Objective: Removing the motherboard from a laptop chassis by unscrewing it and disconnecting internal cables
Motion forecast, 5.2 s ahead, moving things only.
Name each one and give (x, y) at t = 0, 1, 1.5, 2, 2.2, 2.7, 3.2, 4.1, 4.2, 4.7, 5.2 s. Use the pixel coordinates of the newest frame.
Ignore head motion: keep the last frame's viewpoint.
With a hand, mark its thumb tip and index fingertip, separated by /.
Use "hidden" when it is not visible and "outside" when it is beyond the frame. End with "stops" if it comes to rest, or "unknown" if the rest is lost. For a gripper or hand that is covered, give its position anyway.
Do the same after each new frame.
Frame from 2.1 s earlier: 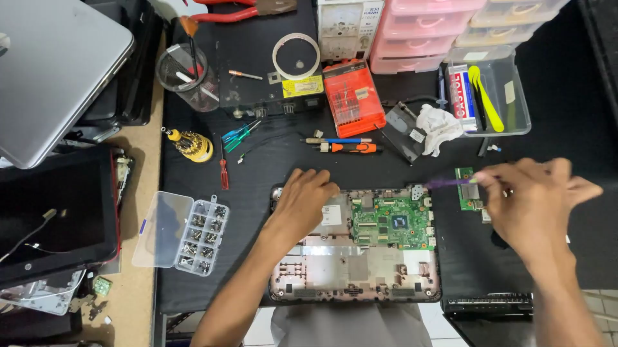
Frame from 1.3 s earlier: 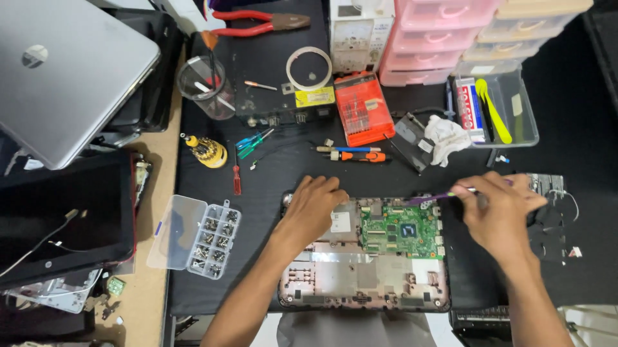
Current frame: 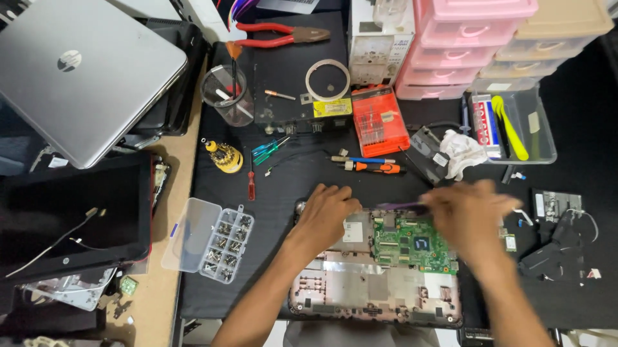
purple toothbrush: (413, 204) (369, 206) (397, 200) (366, 190) (352, 198) (350, 194) (421, 211) (427, 215) (431, 215) (460, 205) (467, 213)
left hand: (323, 214)/(358, 209) (333, 212)/(331, 212) (321, 213)/(320, 205) (312, 208)/(317, 205) (307, 205)/(313, 207) (300, 210)/(311, 205) (279, 212)/(307, 210) (357, 214)/(362, 217) (355, 214)/(361, 219) (341, 212)/(367, 208) (339, 213)/(366, 211)
right hand: (433, 201)/(426, 199) (381, 198)/(384, 202) (409, 195)/(413, 199) (374, 184)/(380, 188) (361, 190)/(365, 193) (356, 189)/(361, 193) (432, 207)/(432, 211) (437, 210)/(438, 212) (450, 214)/(451, 216) (472, 204)/(479, 203) (479, 213)/(486, 215)

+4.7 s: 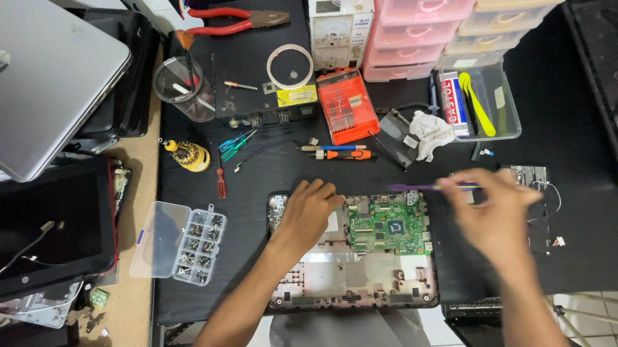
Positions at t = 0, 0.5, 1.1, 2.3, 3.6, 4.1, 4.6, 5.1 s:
purple toothbrush: (430, 187) (438, 194) (436, 193) (423, 199) (433, 194) (422, 200) (386, 197) (386, 178)
right hand: (441, 186)/(447, 183) (450, 193)/(456, 195) (445, 193)/(457, 195) (428, 201)/(441, 201) (445, 196)/(457, 196) (432, 195)/(446, 211) (394, 193)/(404, 198) (394, 166)/(397, 167)

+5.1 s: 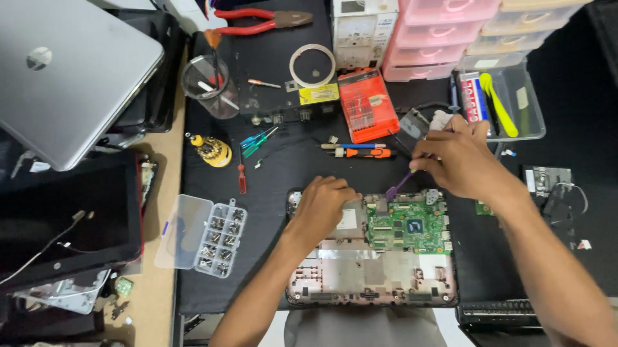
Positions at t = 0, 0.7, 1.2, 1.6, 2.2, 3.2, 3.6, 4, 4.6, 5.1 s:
purple toothbrush: (408, 176) (381, 169) (397, 161) (496, 201) (478, 226) (441, 235) (403, 239) (395, 236) (408, 215) (342, 168)
open laptop chassis with green motherboard: (371, 249) (371, 249) (371, 249) (371, 249) (365, 246) (359, 238) stops
left hand: (343, 200)/(353, 204) (345, 196)/(346, 205) (346, 198)/(347, 205) (318, 205)/(347, 200) (392, 246)/(394, 213) (380, 238)/(379, 201) (361, 248)/(370, 189) (357, 257)/(365, 195) (357, 211)/(356, 183) (308, 170)/(313, 160)
right hand: (415, 164)/(419, 166) (384, 157)/(390, 154) (400, 155)/(407, 153) (513, 194)/(512, 197) (493, 223)/(490, 227) (451, 231)/(452, 235) (413, 230)/(410, 230) (404, 233)/(402, 233) (417, 209)/(410, 209) (363, 156)/(370, 157)

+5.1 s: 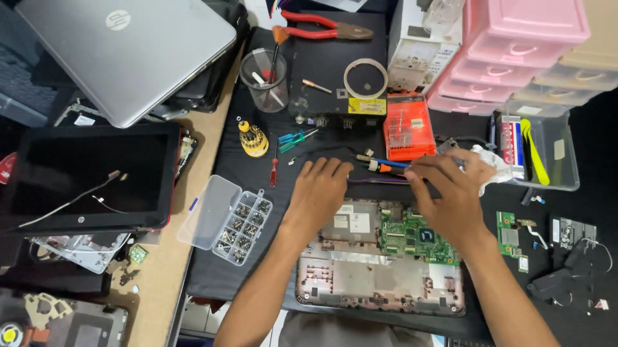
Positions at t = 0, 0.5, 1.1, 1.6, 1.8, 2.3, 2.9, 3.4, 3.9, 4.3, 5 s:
orange and black screwdriver: (392, 170) (398, 170) (435, 156) (469, 180) (462, 187) (445, 193) (413, 198) (412, 199) (410, 201) (404, 204) (395, 212)
left hand: (342, 177)/(348, 169) (347, 184)/(352, 179) (358, 184)/(361, 177) (380, 211)/(386, 207) (383, 212)/(386, 211) (381, 211)/(386, 209) (382, 212)/(383, 209) stops
right hand: (405, 173)/(410, 176) (407, 176)/(412, 170) (458, 163)/(449, 165) (475, 174)/(465, 174) (470, 177)/(466, 164) (444, 192)/(476, 168) (406, 205)/(438, 181) (402, 203)/(433, 181) (395, 201)/(425, 181) (396, 212)/(419, 191) (397, 219)/(398, 215)

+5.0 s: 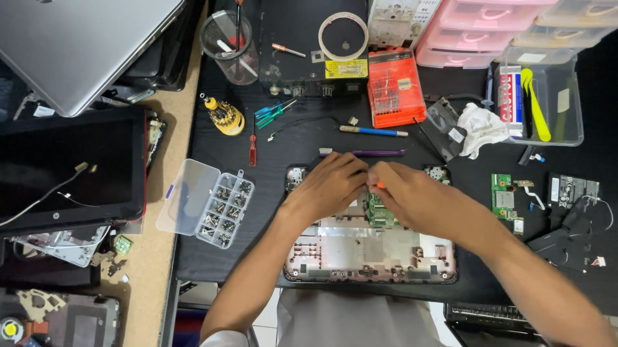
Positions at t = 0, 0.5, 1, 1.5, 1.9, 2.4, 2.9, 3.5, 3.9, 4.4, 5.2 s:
orange and black screwdriver: (380, 183) hidden hidden hidden hidden hidden hidden hidden (407, 174) (420, 169) (421, 162)
left hand: (364, 186)/(365, 181) (362, 185)/(360, 184) (357, 185)/(353, 189) (351, 186)/(358, 186) (348, 188)/(353, 190) (350, 185)/(359, 186) (350, 187)/(356, 187) (348, 184)/(359, 186) (347, 183)/(366, 178) (372, 186)/(372, 166) (252, 181)/(241, 183)
right hand: (381, 191)/(382, 186) (383, 191)/(373, 186) (376, 189)/(365, 177) (358, 193)/(363, 172) (379, 183)/(384, 192) (374, 186)/(373, 174) (371, 190)/(369, 181) (376, 188)/(371, 175) (398, 183)/(388, 170) (407, 173)/(412, 163) (418, 166)/(421, 162)

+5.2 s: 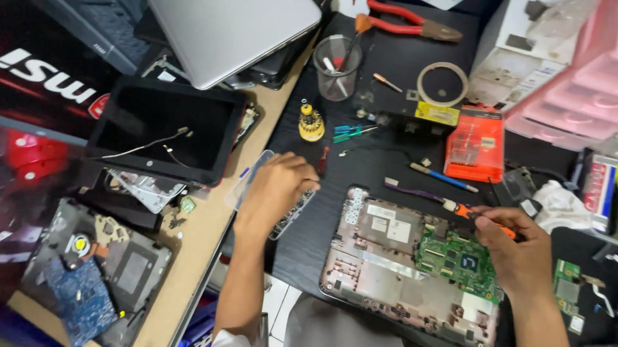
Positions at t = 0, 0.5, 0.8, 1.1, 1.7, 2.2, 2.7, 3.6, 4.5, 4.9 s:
orange and black screwdriver: (486, 222) (502, 218) (556, 257) (555, 282) (498, 274) (466, 264) (457, 264) (433, 263) (440, 261) (444, 260)
left hand: (320, 187)/(310, 186) (321, 163)/(312, 168) (424, 256)/(432, 225) (420, 281)/(441, 231) (421, 259)/(443, 235) (418, 259)/(434, 237) stops
right hand: (481, 223)/(485, 221) (508, 221)/(514, 220) (588, 252)/(571, 252) (570, 283)/(594, 279) (473, 275)/(540, 281) (447, 271)/(502, 266) (441, 271)/(485, 259) (421, 272)/(433, 265) (429, 266)/(429, 263) (429, 256)/(445, 262)

